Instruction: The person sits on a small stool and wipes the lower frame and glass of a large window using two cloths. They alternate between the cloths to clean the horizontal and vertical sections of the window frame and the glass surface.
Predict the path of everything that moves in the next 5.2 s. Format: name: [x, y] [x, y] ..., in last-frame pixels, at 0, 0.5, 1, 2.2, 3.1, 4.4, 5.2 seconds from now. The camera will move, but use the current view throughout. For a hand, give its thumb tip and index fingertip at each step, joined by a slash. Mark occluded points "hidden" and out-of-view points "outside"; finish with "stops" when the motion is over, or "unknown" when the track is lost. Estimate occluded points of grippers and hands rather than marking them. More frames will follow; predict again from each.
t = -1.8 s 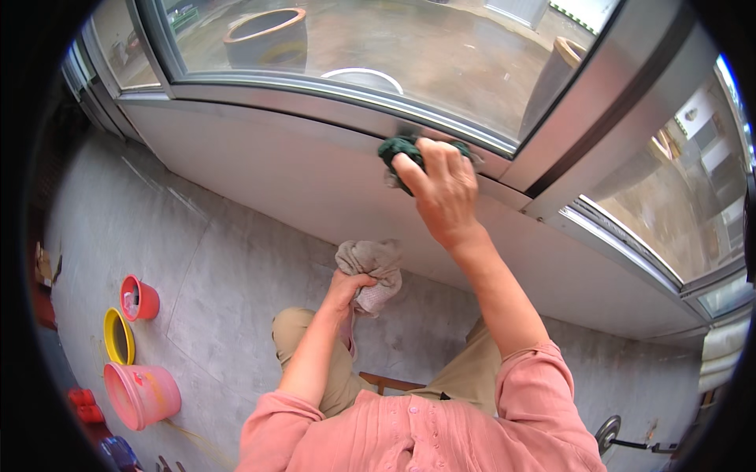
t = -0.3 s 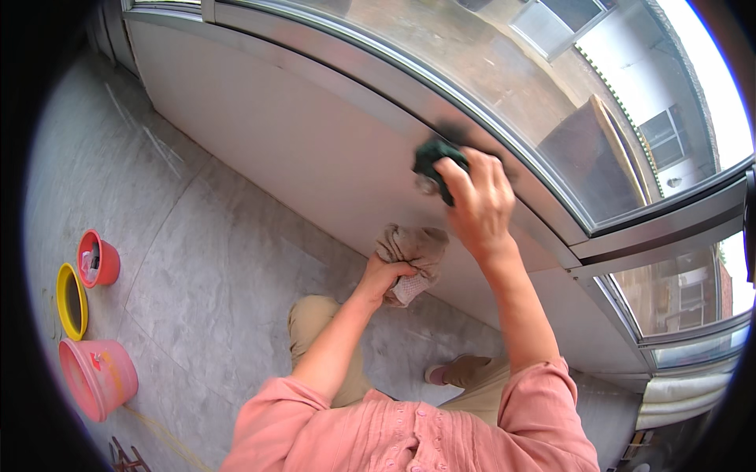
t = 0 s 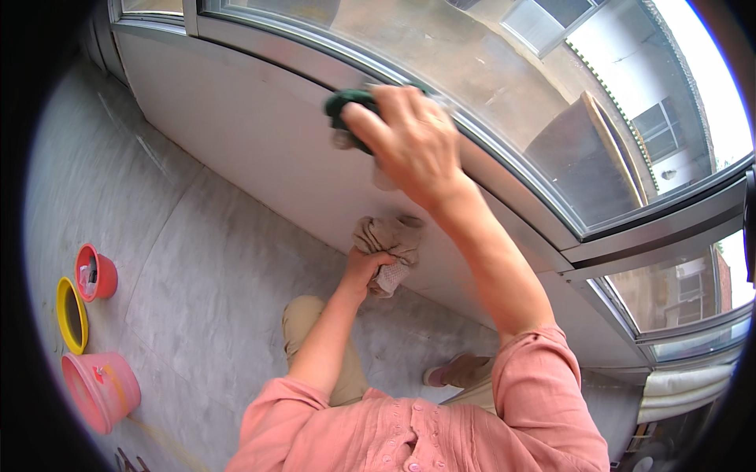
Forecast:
green and grey cloth bundle: [358, 118] [522, 219] [301, 88] [188, 35] [342, 100] [426, 149] [560, 231]
beige towel: [390, 249] [394, 289] [396, 255] [340, 193] [356, 207] [343, 217] [352, 238]
left hand: [392, 259]/[390, 239] [389, 304]/[391, 275] [385, 276]/[379, 237] [337, 212]/[331, 188] [349, 225]/[339, 190] [340, 231]/[332, 205] [347, 250]/[347, 223]
right hand: [368, 124]/[362, 117] [531, 224]/[534, 214] [315, 92]/[298, 82] [197, 33]/[178, 33] [353, 125]/[333, 119] [439, 161]/[421, 148] [568, 242]/[576, 226]

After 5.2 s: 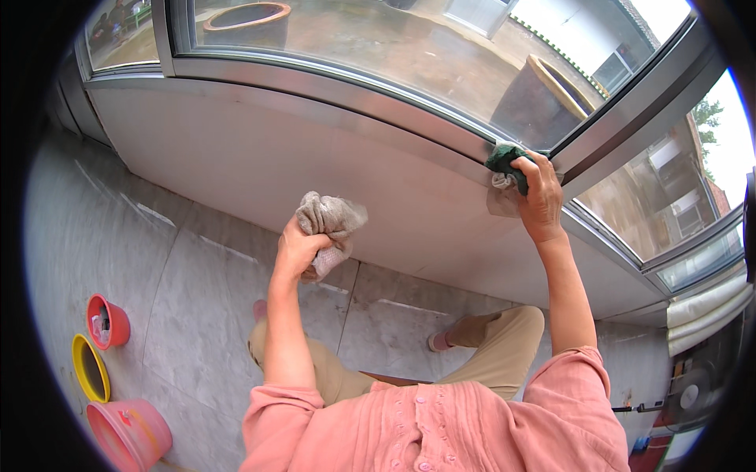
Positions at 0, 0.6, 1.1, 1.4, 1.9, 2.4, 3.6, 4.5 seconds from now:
green and grey cloth bundle: [507, 171] [519, 208] [476, 206] [379, 184] [240, 157] [191, 152] [478, 175] [202, 91]
beige towel: [328, 228] [332, 233] [339, 231] [332, 219] [343, 217] [332, 241] [343, 238] [328, 213]
aluminium-framed sliding window panel: [419, 41] [419, 41] [362, 41] [297, 45] [188, 44] [148, 57] [129, 49] [129, 49]
left hand: [326, 238]/[322, 217] [329, 246]/[325, 225] [334, 242]/[338, 225] [352, 232]/[348, 219] [326, 228]/[318, 210] [343, 222]/[338, 205] [340, 246]/[342, 230] [328, 223]/[321, 204]
right hand: [520, 180]/[518, 161] [525, 200]/[549, 184] [476, 204]/[500, 183] [377, 195]/[396, 157] [238, 170]/[241, 136] [207, 156]/[205, 126] [478, 189]/[489, 169] [220, 94]/[215, 85]

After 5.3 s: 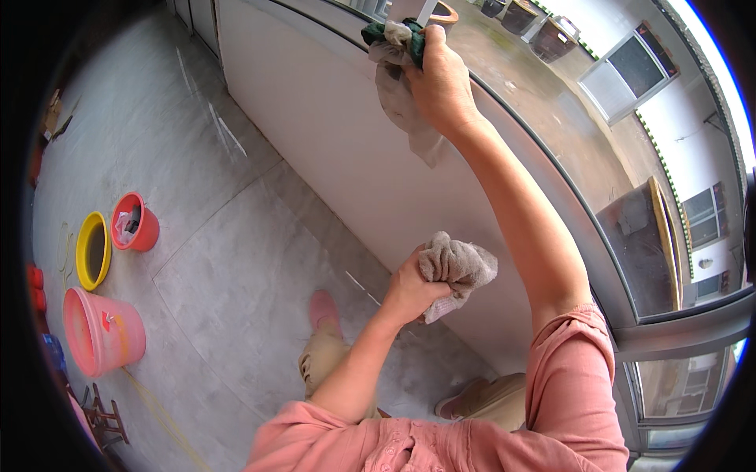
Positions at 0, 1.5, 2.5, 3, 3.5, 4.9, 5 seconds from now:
green and grey cloth bundle: [397, 57] [619, 279] [511, 184] [598, 324] [605, 410] [385, 13] [382, 13]
beige towel: [455, 270] [450, 281] [455, 276] [461, 305] [458, 308] [466, 281] [467, 279]
left hand: [449, 287]/[443, 251] [443, 295]/[448, 273] [447, 287]/[458, 259] [453, 312]/[468, 281] [449, 316]/[468, 286] [448, 294]/[472, 266] [447, 289]/[470, 259]
right hand: [403, 64]/[422, 39] [621, 295]/[640, 269] [518, 220]/[536, 188] [596, 349]/[616, 326] [610, 415]/[625, 392] outside outside

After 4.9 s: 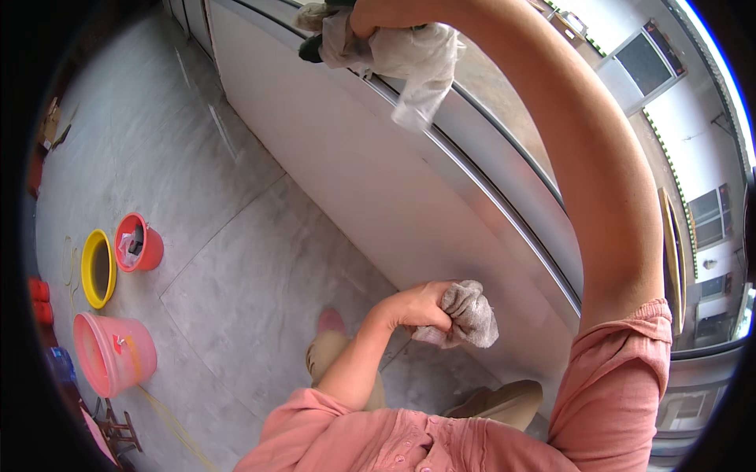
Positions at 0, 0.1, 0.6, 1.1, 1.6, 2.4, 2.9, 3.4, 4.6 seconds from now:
green and grey cloth bundle: [372, 45] [369, 45] [449, 151] [605, 361] [586, 295] [641, 353] [660, 327] [666, 329] [609, 328]
beige towel: [464, 315] [465, 314] [460, 313] [468, 326] [469, 326] [466, 330] [465, 332] [463, 345] [465, 336]
left hand: [447, 329]/[471, 299] [445, 325]/[469, 293] [447, 327]/[467, 292] [462, 338]/[477, 309] [459, 337]/[473, 314] [455, 337]/[467, 318] [452, 342]/[468, 319] [451, 351]/[463, 330] [456, 344]/[476, 320]
right hand: [361, 26]/[353, 8] [361, 27]/[354, 12] [473, 165]/[462, 148] [613, 369]/[625, 357] [600, 306]/[612, 293] [642, 342]/[656, 345] [658, 322]/[675, 324] [659, 323]/[677, 327] [624, 334]/[634, 329]

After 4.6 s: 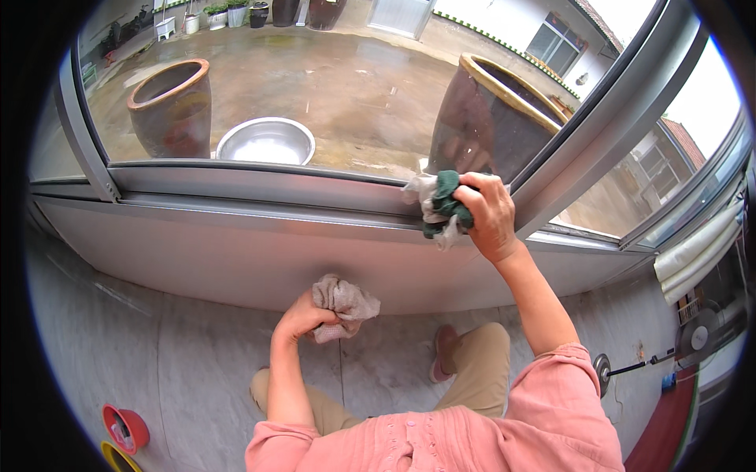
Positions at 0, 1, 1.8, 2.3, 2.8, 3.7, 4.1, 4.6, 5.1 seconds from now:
green and grey cloth bundle: [441, 203] [372, 297] [448, 201] [502, 185] [462, 156] [348, 210] [190, 206] [196, 92] outside
beige towel: [343, 306] [362, 342] [359, 324] [353, 325] [348, 319] [337, 317] [298, 304] [278, 296] [271, 300]
left hand: [338, 318]/[343, 287] [351, 362]/[362, 318] [350, 345]/[371, 287] [345, 344]/[364, 293] [340, 336]/[348, 293] [332, 339]/[328, 294] [297, 325]/[292, 287] [278, 314]/[270, 276] [272, 318]/[264, 281]
right hand: [469, 195]/[465, 183] [380, 324]/[380, 279] [468, 209]/[468, 186] [494, 195]/[507, 176] [464, 176]/[465, 148] [364, 223]/[355, 193] [216, 194]/[200, 171] [210, 90]/[188, 77] [285, 33]/outside

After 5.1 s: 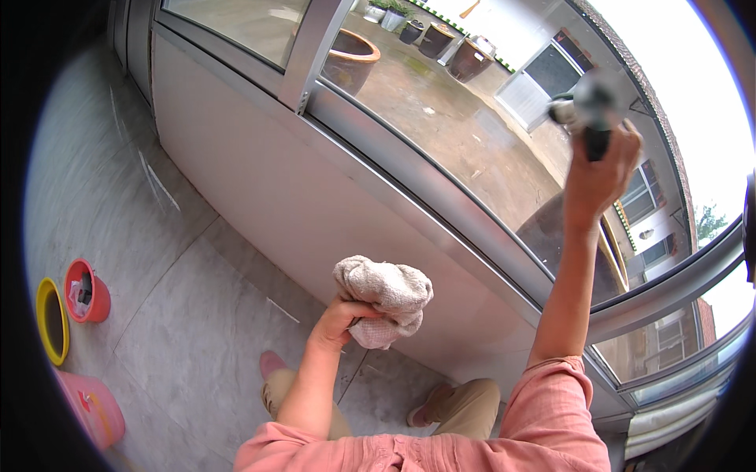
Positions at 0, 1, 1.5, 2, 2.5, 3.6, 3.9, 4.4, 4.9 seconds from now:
green and grey cloth bundle: [587, 112] [448, 3] [364, 41] [639, 208] [587, 210] [472, 380] [479, 391] [501, 419] [491, 409]
beige towel: [383, 297] [387, 294] [387, 294] [377, 295] [368, 295] [359, 226] [532, 144] [478, 93] [553, 95]
left hand: [376, 312]/[384, 278] [383, 310]/[387, 276] [384, 309]/[387, 275] [373, 309]/[375, 269] [366, 305]/[369, 274] [367, 221]/[357, 197] [524, 168]/[526, 146] [483, 122]/[467, 104] [553, 139]/[562, 123]
right hand: [559, 130]/[578, 108] [462, 17]/[464, 1] [393, 44]/[385, 28] [616, 203]/[644, 202] [577, 215]/[595, 201] [477, 384]/[469, 365] [483, 394]/[476, 373] [507, 417]/[499, 401] [500, 414]/[491, 398]

